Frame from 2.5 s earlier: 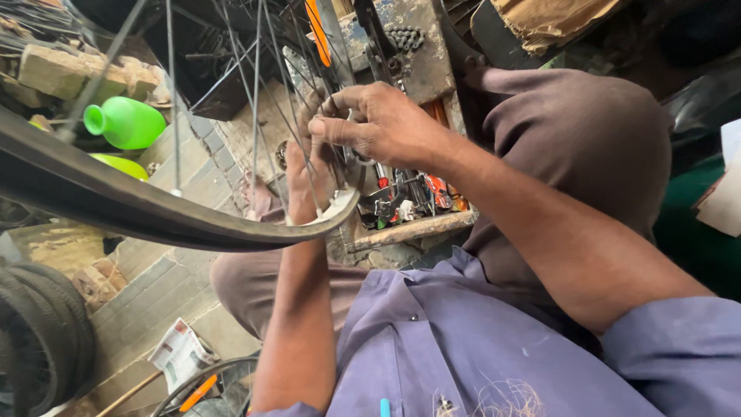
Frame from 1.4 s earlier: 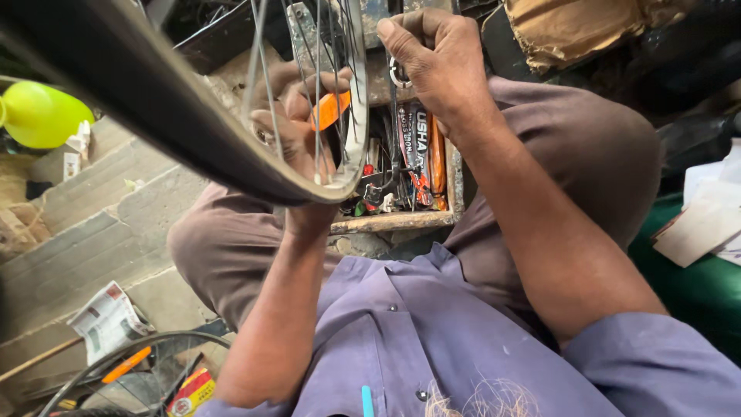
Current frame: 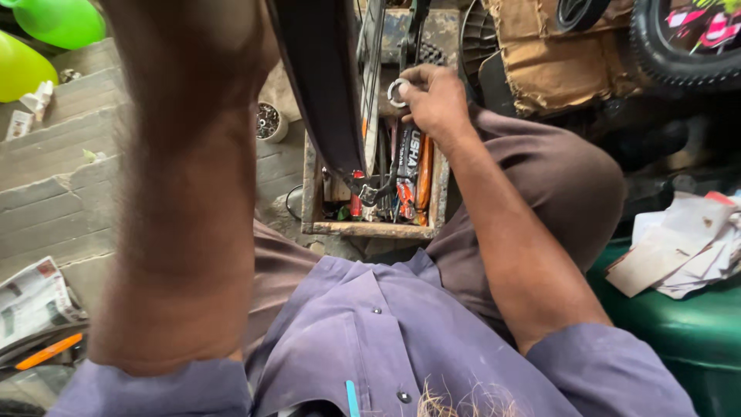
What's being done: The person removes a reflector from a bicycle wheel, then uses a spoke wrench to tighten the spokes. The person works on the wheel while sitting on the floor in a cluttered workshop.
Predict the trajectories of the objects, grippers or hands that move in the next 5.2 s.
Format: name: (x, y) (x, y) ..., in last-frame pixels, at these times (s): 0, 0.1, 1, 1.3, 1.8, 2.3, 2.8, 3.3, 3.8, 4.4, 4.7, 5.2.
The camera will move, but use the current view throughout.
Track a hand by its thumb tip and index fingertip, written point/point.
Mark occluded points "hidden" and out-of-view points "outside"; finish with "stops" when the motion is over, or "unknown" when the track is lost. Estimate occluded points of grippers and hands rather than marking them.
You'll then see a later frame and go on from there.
left hand: (308, 100)/(295, 81) (315, 91)/(308, 74) (339, 151)/(336, 141) (344, 161)/(343, 151) (351, 162)/(351, 156) (353, 165)/(353, 160) (356, 167)/(354, 160) (356, 165)/(355, 158) (354, 167)/(354, 161) (352, 166)/(359, 145) (354, 167)/(355, 159) (356, 164)/(356, 159)

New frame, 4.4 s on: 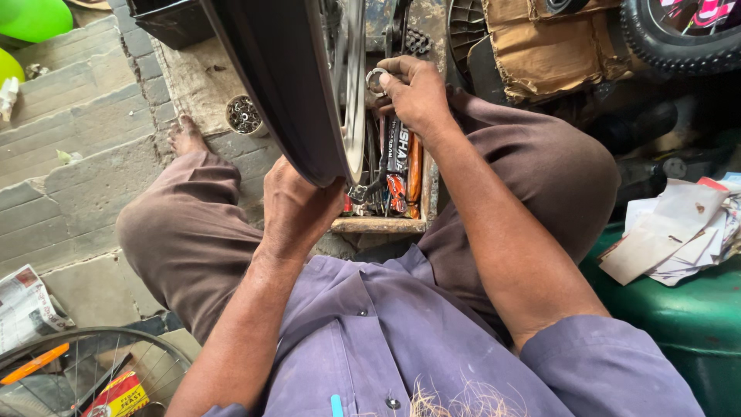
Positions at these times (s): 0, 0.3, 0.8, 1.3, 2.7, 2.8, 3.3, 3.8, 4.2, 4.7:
spoked bicycle wheel with orange reflector: (293, 90) (292, 89) (292, 90) (292, 91) (297, 91) (296, 91) (298, 92) (307, 93) (302, 91) (267, 65)
left hand: (337, 169)/(343, 147) (339, 170)/(340, 162) (341, 167)/(340, 162) (348, 175)/(342, 162) (339, 215)/(278, 126) (341, 214)/(279, 125) (350, 187)/(310, 146) (340, 168)/(315, 153) (339, 180)/(342, 166) (350, 150)/(343, 132)
right hand: (381, 75)/(378, 67) (382, 75)/(377, 66) (382, 75)/(377, 65) (382, 74)/(377, 66) (381, 72)/(376, 64) (380, 72)/(376, 64) (381, 73)/(377, 64) (381, 72)/(377, 65) (382, 72)/(377, 63) (386, 73)/(388, 52)

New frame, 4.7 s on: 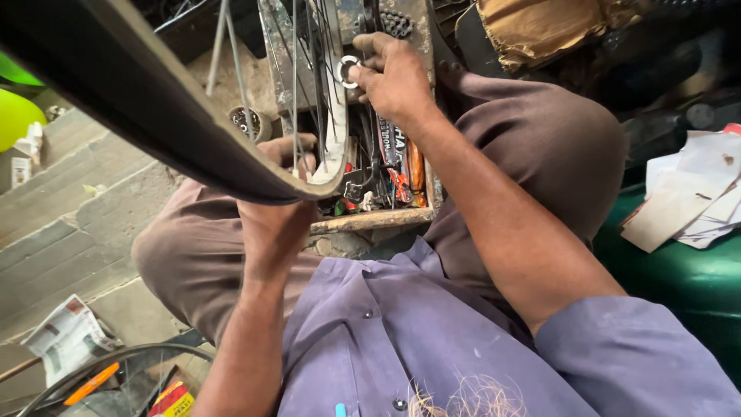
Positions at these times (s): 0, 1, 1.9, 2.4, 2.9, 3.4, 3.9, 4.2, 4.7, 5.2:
round silver spoke wrench: (348, 72) hidden (311, 103) (323, 135) (324, 129) (323, 138) (328, 152) (325, 148) (320, 142) (309, 132)
left hand: (316, 160)/(306, 143) (332, 111)/(322, 109) (291, 108)/(297, 97) (328, 138)/(333, 112) (335, 126)/(313, 112) (344, 145)/(322, 127) (311, 132)/(333, 125) (327, 131)/(308, 110) (317, 143)/(317, 116) (338, 141)/(309, 131)
right hand: (353, 71)/(353, 49) (315, 48)/(334, 8) (322, 32)/(312, 33) (314, 35)/(311, 39) (315, 34)/(309, 40) (311, 38)/(312, 50) (316, 36)/(317, 54) (317, 38)/(320, 47) (315, 60)/(320, 20) (309, 62)/(312, 30)

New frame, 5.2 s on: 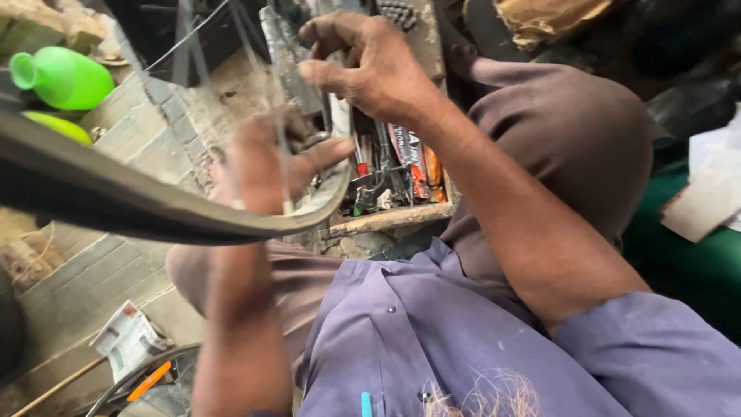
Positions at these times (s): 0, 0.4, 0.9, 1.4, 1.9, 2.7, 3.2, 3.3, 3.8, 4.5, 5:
round silver spoke wrench: (313, 144) (309, 171) (325, 158) (273, 128) (331, 124) (310, 152) (287, 182) (267, 176) (276, 157) (269, 185) (308, 177)
left hand: (341, 151)/(314, 142) (285, 173)/(324, 123) (311, 169)/(312, 144) (270, 102)/(270, 88) (311, 131)/(310, 116) (333, 140)/(324, 134) (255, 175)/(302, 84) (224, 172)/(284, 93) (330, 152)/(312, 136) (226, 172)/(252, 112) (330, 164)/(330, 139)
right hand: (305, 75)/(308, 41) (308, 68)/(312, 54) (309, 60)/(320, 42) (303, 59)/(311, 67) (301, 68)/(317, 20) (295, 72)/(296, 69) (319, 30)/(311, 61) (322, 28)/(312, 61) (315, 32)/(331, 66) (297, 59)/(313, 96) (311, 52)/(327, 86)

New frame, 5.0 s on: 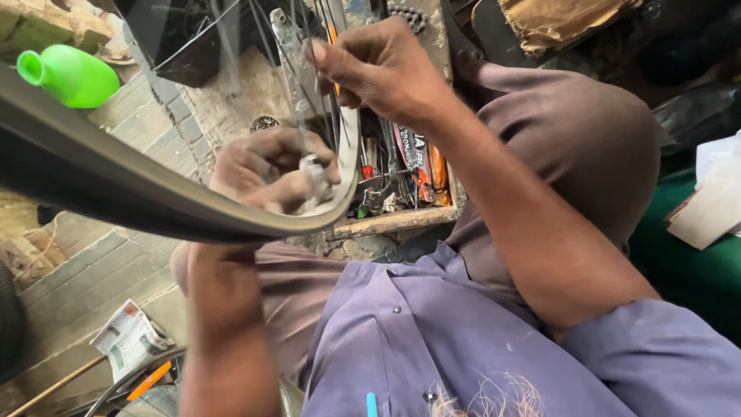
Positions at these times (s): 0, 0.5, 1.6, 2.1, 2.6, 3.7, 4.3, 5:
spoked bicycle wheel with orange reflector: (214, 122) (219, 121) (221, 121) (229, 119) (224, 123) (225, 119) (222, 122) (228, 119)
round silver spoke wrench: (314, 180) (340, 140) (330, 137) (341, 154) hidden (339, 139) (341, 132) (312, 132)
left hand: (336, 167)/(335, 141) (317, 138)/(323, 119) (329, 130)/(331, 104) (326, 166)/(336, 135) (352, 151)/(339, 130) (313, 159)/(329, 120) (322, 142)/(319, 122) (300, 132)/(307, 112)
right hand: (316, 54)/(331, 88) (319, 67)/(328, 53) (313, 53)/(307, 58) (313, 65)/(309, 76) (316, 66)/(312, 70) (312, 80)/(301, 70) (315, 82)/(308, 73) (327, 37)/(330, 52)

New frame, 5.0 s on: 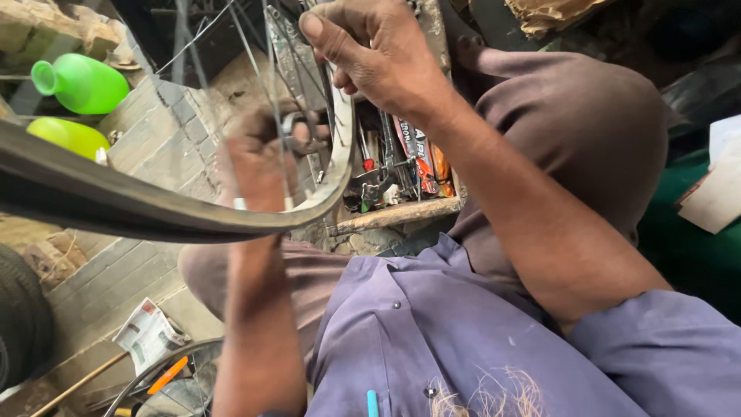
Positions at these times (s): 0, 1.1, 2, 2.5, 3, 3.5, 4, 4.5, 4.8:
spoked bicycle wheel with orange reflector: (211, 122) (138, 80) (139, 85) (135, 86) (137, 89) (168, 87) (166, 93) (198, 89) (195, 82)
round silver spoke wrench: (299, 130) (307, 161) (327, 143) (329, 140) (334, 150) (329, 150) hidden hidden hidden
left hand: (286, 131)/(292, 110) (293, 173)/(294, 143) (338, 133)/(318, 128) (317, 121)/(302, 113) (319, 131)/(321, 124) (308, 115)/(310, 117) (307, 129)/(307, 118) (329, 144)/(298, 108) (303, 133)/(308, 114)
right hand: (302, 31)/(310, 46) (294, 79)/(302, 78) (331, 113)/(335, 106) (342, 134)/(330, 121) (335, 137)/(336, 131) (341, 140)/(319, 143) (322, 140)/(312, 128) (322, 141)/(317, 138) (329, 155)/(306, 137)

